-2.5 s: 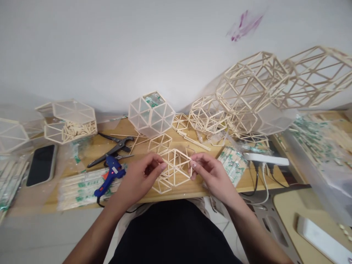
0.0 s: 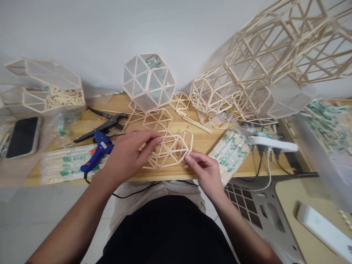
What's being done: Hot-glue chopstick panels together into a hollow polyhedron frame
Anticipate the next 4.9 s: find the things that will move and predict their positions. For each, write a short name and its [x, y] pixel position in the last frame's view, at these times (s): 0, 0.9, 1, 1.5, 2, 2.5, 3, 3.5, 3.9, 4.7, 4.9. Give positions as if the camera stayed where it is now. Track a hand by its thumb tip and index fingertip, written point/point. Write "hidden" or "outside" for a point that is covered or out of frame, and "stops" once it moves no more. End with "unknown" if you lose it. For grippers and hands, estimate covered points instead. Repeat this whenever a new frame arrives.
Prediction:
large spoked chopstick panel: [171, 149] [170, 151] [170, 151] [166, 151] [166, 153] [164, 147] [162, 147] [159, 148] stops
small hexagonal chopstick panel: [150, 161] [150, 161] [150, 161] [140, 155] [140, 152] [139, 147] [136, 146] stops
left hand: [160, 139]/[162, 140] [158, 142]/[161, 143] [159, 142]/[162, 142] [140, 169]/[141, 171] [148, 164]/[150, 169] [147, 158]/[150, 160] [145, 155]/[148, 158] stops
right hand: [185, 157]/[184, 156] [183, 157]/[183, 158] [182, 158]/[182, 159] [181, 157]/[182, 159] [180, 157]/[181, 160] [180, 154]/[180, 155] [173, 158]/[178, 157] [171, 158]/[176, 158] stops

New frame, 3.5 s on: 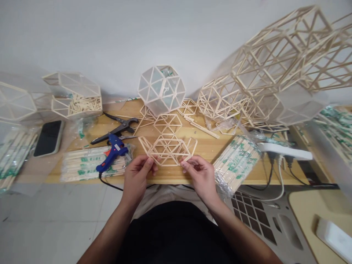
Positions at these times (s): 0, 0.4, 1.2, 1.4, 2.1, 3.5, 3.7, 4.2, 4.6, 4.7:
large spoked chopstick panel: [169, 152] [169, 152] [169, 152] [168, 153] [168, 153] [168, 142] [168, 141] [169, 138] stops
small hexagonal chopstick panel: [146, 148] [147, 148] [146, 148] [145, 147] [145, 147] [146, 141] [146, 140] [148, 140] [149, 143] [149, 143]
small hexagonal chopstick panel: [191, 149] [191, 148] [191, 148] [190, 148] [190, 149] [191, 143] [190, 142] [191, 141] [192, 138] [193, 137]
left hand: [153, 158]/[155, 159] [154, 159]/[156, 161] [154, 158]/[157, 161] [153, 158]/[156, 161] [154, 158]/[155, 161] [152, 149]/[154, 152] [153, 148]/[154, 150] [155, 147]/[156, 149] [158, 148]/[159, 152] [158, 149]/[158, 155]
right hand: [180, 162]/[184, 162] [181, 161]/[185, 163] [180, 160]/[184, 162] [178, 161]/[183, 164] [177, 161]/[182, 164] [179, 155]/[184, 157] [182, 152]/[184, 154] [182, 149]/[183, 150] [186, 146]/[188, 146] [187, 145]/[190, 145]

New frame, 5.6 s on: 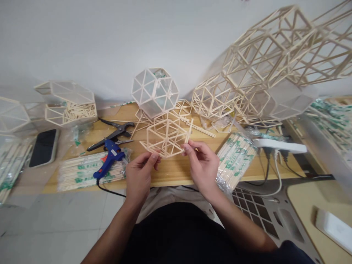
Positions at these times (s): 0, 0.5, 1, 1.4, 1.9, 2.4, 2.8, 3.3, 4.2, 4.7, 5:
large spoked chopstick panel: [167, 138] [166, 138] [169, 140] [169, 141] [169, 141] [168, 141] [176, 137] [172, 135] [169, 136] stops
small hexagonal chopstick panel: [150, 149] [150, 149] [155, 151] [158, 154] [158, 155] [158, 156] [166, 156] [170, 154] [171, 155] stops
small hexagonal chopstick panel: [189, 132] [188, 131] [191, 130] [191, 128] [191, 127] [190, 128] [195, 127] [190, 125] [188, 126] stops
left hand: [157, 152]/[159, 157] [158, 153]/[160, 158] [162, 155]/[163, 156] [165, 157]/[165, 155] [165, 158]/[166, 156] [165, 159]/[165, 158] [145, 159]/[145, 162] [168, 153]/[164, 157] [166, 155]/[164, 158] stops
right hand: [185, 145]/[185, 144] [185, 148]/[183, 143] [171, 158]/[191, 135] [170, 155]/[192, 134] [171, 157]/[190, 136] [171, 157]/[191, 136] [179, 155]/[195, 129] [177, 153]/[193, 125] [175, 155]/[187, 153] [174, 156]/[187, 138] [173, 157]/[188, 127]

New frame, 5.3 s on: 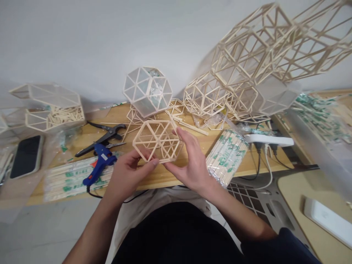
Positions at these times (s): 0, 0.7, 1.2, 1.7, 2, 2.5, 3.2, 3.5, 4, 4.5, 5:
large spoked chopstick panel: [156, 140] [152, 145] [154, 146] [154, 147] [154, 147] [153, 146] [154, 143] [154, 143] [153, 144] [153, 145] [150, 153]
small hexagonal chopstick panel: [161, 160] [153, 167] [153, 168] [153, 168] [153, 168] [153, 168] [158, 163] [158, 163] [158, 164] [158, 165] [152, 171]
small hexagonal chopstick panel: [173, 124] [167, 126] [168, 127] [167, 127] [167, 127] [167, 126] [172, 123] [172, 123] [171, 123] [172, 124] [165, 131]
left hand: [158, 159]/[153, 162] [162, 129]/[161, 127] [162, 130]/[162, 129] [162, 129]/[161, 129] [163, 129]/[161, 129] [159, 130]/[154, 124] [158, 163]/[148, 141] [157, 164]/[148, 141] [159, 163]/[148, 141] [155, 155]/[146, 140] [158, 137]/[156, 136]
right hand: [165, 159]/[177, 128] [161, 163]/[170, 131] [160, 165]/[170, 131] [159, 166]/[170, 131] [160, 166]/[168, 132] [161, 164]/[169, 131] [163, 161]/[174, 129] [162, 161]/[173, 129] [162, 162]/[172, 131] [162, 163]/[173, 131] [160, 170]/[165, 140]

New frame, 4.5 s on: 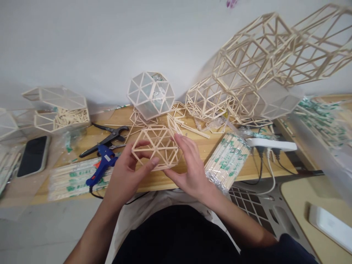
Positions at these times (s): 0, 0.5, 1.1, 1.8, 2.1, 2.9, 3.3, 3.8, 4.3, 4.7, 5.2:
large spoked chopstick panel: [155, 147] [152, 155] [153, 157] [160, 146] stops
small hexagonal chopstick panel: [160, 167] [154, 173] [154, 175] [156, 169] [160, 164] [161, 165] stops
small hexagonal chopstick panel: [174, 127] [167, 134] [168, 134] [175, 129] [177, 130] [177, 129] [176, 128] stops
left hand: [157, 157]/[148, 142] [160, 140]/[158, 138] [166, 141]/[162, 145] [150, 152]/[143, 138] [154, 163]/[141, 143] [157, 164]/[144, 153] [156, 164]/[146, 153] [145, 155]/[149, 152] [153, 159]/[151, 150] [157, 165]/[138, 138] [151, 170]/[153, 158]
right hand: [164, 166]/[175, 134] [161, 172]/[167, 143] [161, 174]/[168, 144] [166, 166]/[180, 133] stops

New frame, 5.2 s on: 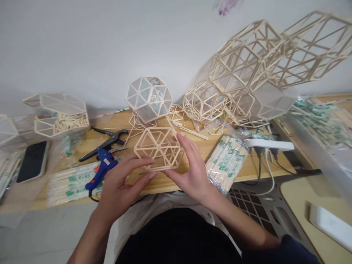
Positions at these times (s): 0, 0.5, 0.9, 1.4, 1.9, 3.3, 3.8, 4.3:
large spoked chopstick panel: [157, 147] [151, 158] [150, 161] [148, 162] [148, 163] [166, 140] [163, 139] [162, 140]
small hexagonal chopstick panel: [158, 169] [152, 179] [151, 180] [149, 181] [149, 181] [159, 163] [162, 162] [162, 162]
small hexagonal chopstick panel: [173, 130] [165, 135] [164, 137] [163, 138] [163, 138] [181, 127] stops
blue hot glue gun: [104, 166] [104, 166] [104, 166] [104, 166] [104, 166] [88, 174] [110, 183] [117, 178]
left hand: [150, 172]/[151, 160] [145, 146]/[141, 138] [155, 143]/[153, 142] [158, 144]/[155, 147] [155, 140]/[153, 140] [102, 175]/[100, 172] [118, 186]/[113, 186] [127, 180]/[118, 187]
right hand: [164, 166]/[176, 133] [159, 177]/[166, 143] [158, 179]/[160, 147] [158, 180]/[159, 149] [157, 180]/[163, 147] [169, 158]/[193, 122] [168, 158]/[189, 121] [167, 160]/[187, 122]

